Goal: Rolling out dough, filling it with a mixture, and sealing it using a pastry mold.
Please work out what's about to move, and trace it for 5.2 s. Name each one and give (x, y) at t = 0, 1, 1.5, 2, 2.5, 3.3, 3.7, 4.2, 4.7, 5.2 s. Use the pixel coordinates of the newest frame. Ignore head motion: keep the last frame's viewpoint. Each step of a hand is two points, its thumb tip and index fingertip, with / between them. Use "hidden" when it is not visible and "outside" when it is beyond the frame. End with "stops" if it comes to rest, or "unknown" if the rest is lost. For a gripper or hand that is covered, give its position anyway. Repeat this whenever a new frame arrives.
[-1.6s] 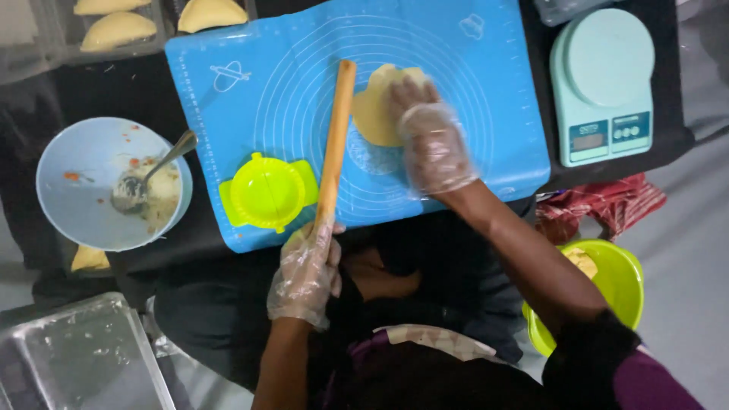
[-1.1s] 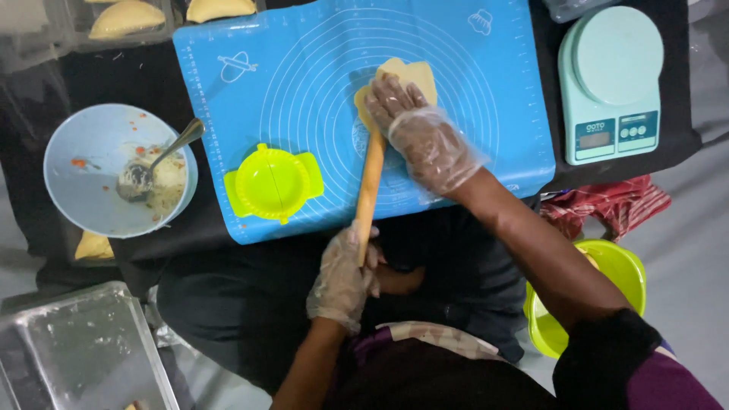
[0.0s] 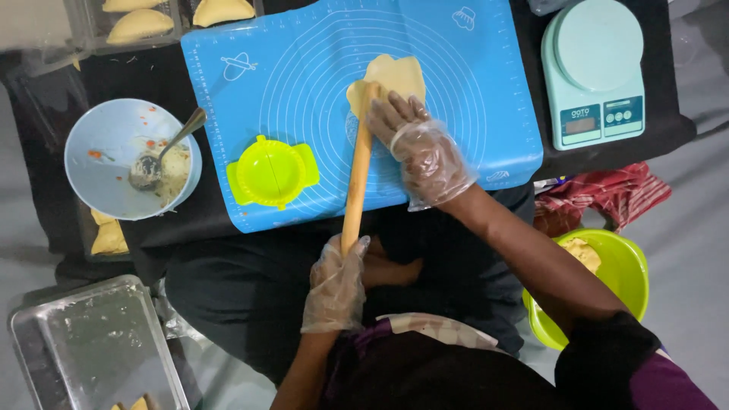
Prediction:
wooden rolling pin: (360, 173) (359, 155) (342, 158) (341, 148) (361, 157) (398, 151) (460, 143) (464, 126) (509, 99) (509, 99)
flat round sheet of dough: (387, 91) (387, 91) (387, 91) (387, 91) (387, 91) (387, 91) (387, 91) (387, 91) (387, 91) (394, 106)
left hand: (360, 237)/(355, 240) (333, 211)/(351, 217) (336, 213)/(340, 215) (326, 210)/(332, 219) (361, 199)/(363, 210) (409, 208)/(404, 212) (465, 211)/(448, 210) (446, 171)/(437, 159) (351, 111)/(345, 93) (366, 98)/(359, 95)
right hand: (404, 151)/(365, 119) (378, 117)/(356, 79) (374, 105)/(343, 54) (370, 115)/(332, 74) (383, 103)/(361, 70) (412, 105)/(386, 66) (493, 115)/(480, 78) (481, 86)/(491, 71) (464, 73)/(463, 70) (423, 77)/(430, 74)

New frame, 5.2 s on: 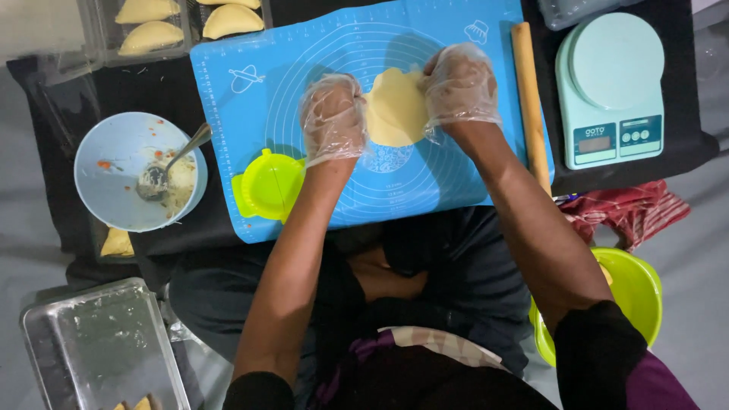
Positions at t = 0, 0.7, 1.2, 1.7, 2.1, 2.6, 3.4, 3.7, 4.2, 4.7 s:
flat round sheet of dough: (394, 107) (395, 115) (394, 116) (381, 127) (251, 193) (257, 188) (237, 197) (235, 194) (229, 188) (235, 187)
left hand: (368, 99)/(361, 96) (367, 99)/(365, 85) (375, 96)/(367, 75) (366, 113)/(371, 99) (243, 170)/(244, 157) (241, 163)/(244, 161) (224, 186)/(218, 172) (222, 190)/(211, 174) (214, 192)/(201, 176) (213, 192)/(200, 176)
right hand: (424, 80)/(431, 78) (425, 74)/(433, 81) (420, 82)/(422, 86) (412, 100)/(415, 93) (316, 144)/(314, 130) (310, 139)/(308, 133) (276, 167)/(275, 149) (275, 158)/(277, 148) (275, 151)/(271, 144) (274, 150)/(269, 141)

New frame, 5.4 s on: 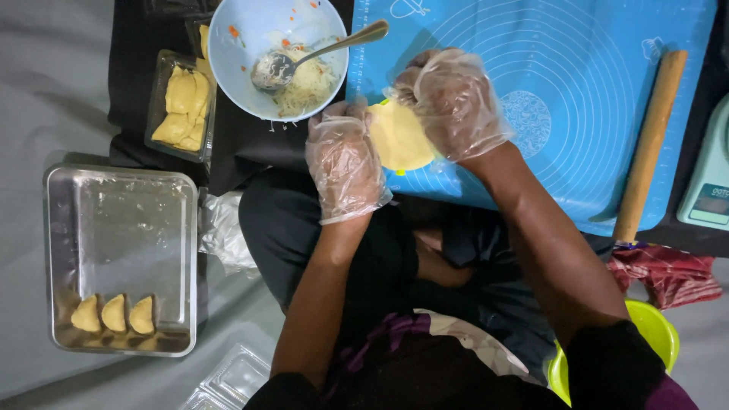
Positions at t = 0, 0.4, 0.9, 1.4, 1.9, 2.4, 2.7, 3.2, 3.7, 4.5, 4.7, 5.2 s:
wooden rolling pin: (650, 146) (650, 146) (650, 146) (650, 146) (650, 146) (650, 146) (650, 146) (650, 146) (622, 138) (632, 110) (627, 123) (636, 113)
flat round sheet of dough: (401, 133) (399, 132) (396, 132) (394, 130) (391, 130) (425, 143) (569, 176) (633, 142) stops
left hand: (370, 119)/(367, 99) (363, 115)/(363, 111) (361, 115)/(360, 108) (360, 111)/(356, 104) (357, 111)/(357, 107) (403, 134)/(397, 129) (537, 162)/(527, 158) (519, 141)/(521, 119) (509, 127)/(558, 93) (553, 93)/(579, 53) (532, 122)/(572, 67) (541, 118)/(579, 80)
right hand: (401, 96)/(400, 79) (399, 93)/(400, 86) (398, 88)/(400, 87) (396, 87)/(399, 80) (395, 89)/(396, 77) (442, 113)/(446, 113) (577, 145)/(579, 145) (662, 138)/(706, 131) (630, 148)/(633, 127) (615, 111)/(616, 83) (608, 128)/(606, 111) (606, 124)/(608, 75)

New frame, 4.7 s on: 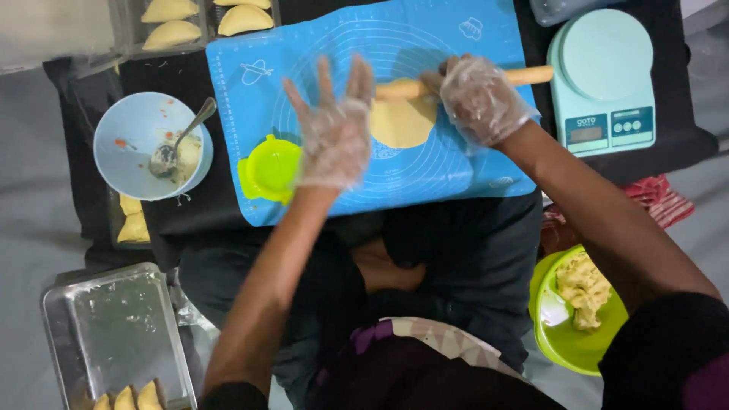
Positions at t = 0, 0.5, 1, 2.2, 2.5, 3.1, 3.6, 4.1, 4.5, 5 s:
wooden rolling pin: (458, 84) (465, 73) (460, 100) (455, 84) (450, 46) (447, 89) (432, 48) (445, 92) (433, 67) (437, 120)
left hand: (363, 118)/(366, 63) (379, 110)/(395, 67) (360, 154)/(391, 102) (382, 142)/(392, 94) (367, 73)/(371, 36) (351, 162)/(380, 103) (342, 79)/(341, 32) (377, 134)/(392, 78) (395, 88)/(374, 46) (395, 119)/(391, 76)
right hand: (435, 96)/(426, 83) (432, 93)/(400, 56) (423, 113)/(402, 86) (421, 103)/(394, 70) (401, 71)/(385, 44) (385, 108)/(392, 98) (366, 60)/(376, 51) (411, 82)/(424, 86) (424, 94)/(423, 82) (417, 120)/(416, 87)

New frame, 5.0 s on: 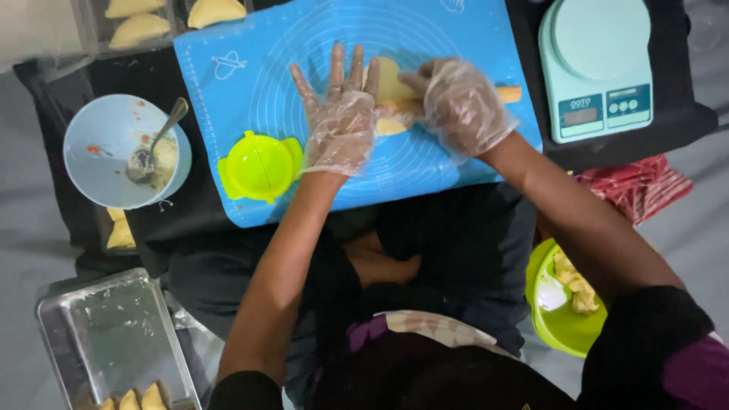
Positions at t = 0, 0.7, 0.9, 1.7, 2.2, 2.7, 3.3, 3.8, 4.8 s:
wooden rolling pin: (431, 105) (436, 145) (450, 126) (441, 125) (443, 96) (457, 140) (438, 95) (442, 121) (452, 134)
left hand: (385, 107)/(377, 62) (379, 181)/(381, 134) (388, 169)/(381, 123) (404, 186)/(401, 138) (390, 142)/(384, 94) (405, 181)/(393, 131) (410, 152)/(392, 105) (418, 181)/(401, 136) (417, 181)/(408, 134)
right hand: (407, 107)/(404, 72) (414, 160)/(411, 142) (421, 134)/(425, 132) (439, 134)/(425, 120) (429, 109)/(416, 87) (447, 146)/(437, 131) (437, 99)/(425, 88) (455, 127)/(440, 110) (466, 135)/(467, 134)

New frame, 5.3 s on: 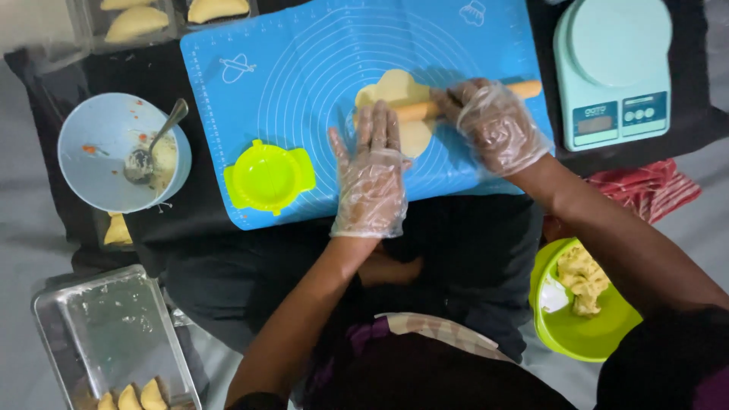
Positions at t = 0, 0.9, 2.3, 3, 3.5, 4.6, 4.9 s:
wooden rolling pin: (448, 105) (460, 107) (503, 107) (494, 74) stops
flat round sheet of dough: (395, 114) (395, 114) (395, 114) (393, 123) (383, 133) (220, 291) (95, 350)
left hand: (410, 160)/(390, 110) (409, 155)/(391, 103) (377, 110)/(368, 83) (364, 96)/(363, 94) (378, 106)/(374, 83) (302, 193)/(304, 186) (230, 204)/(234, 192)
right hand: (444, 118)/(432, 89) (445, 106)/(435, 91) (486, 102)/(493, 103) (405, 84)/(404, 77) (407, 82)/(407, 77) (341, 166)/(330, 157) (278, 179)/(251, 174)

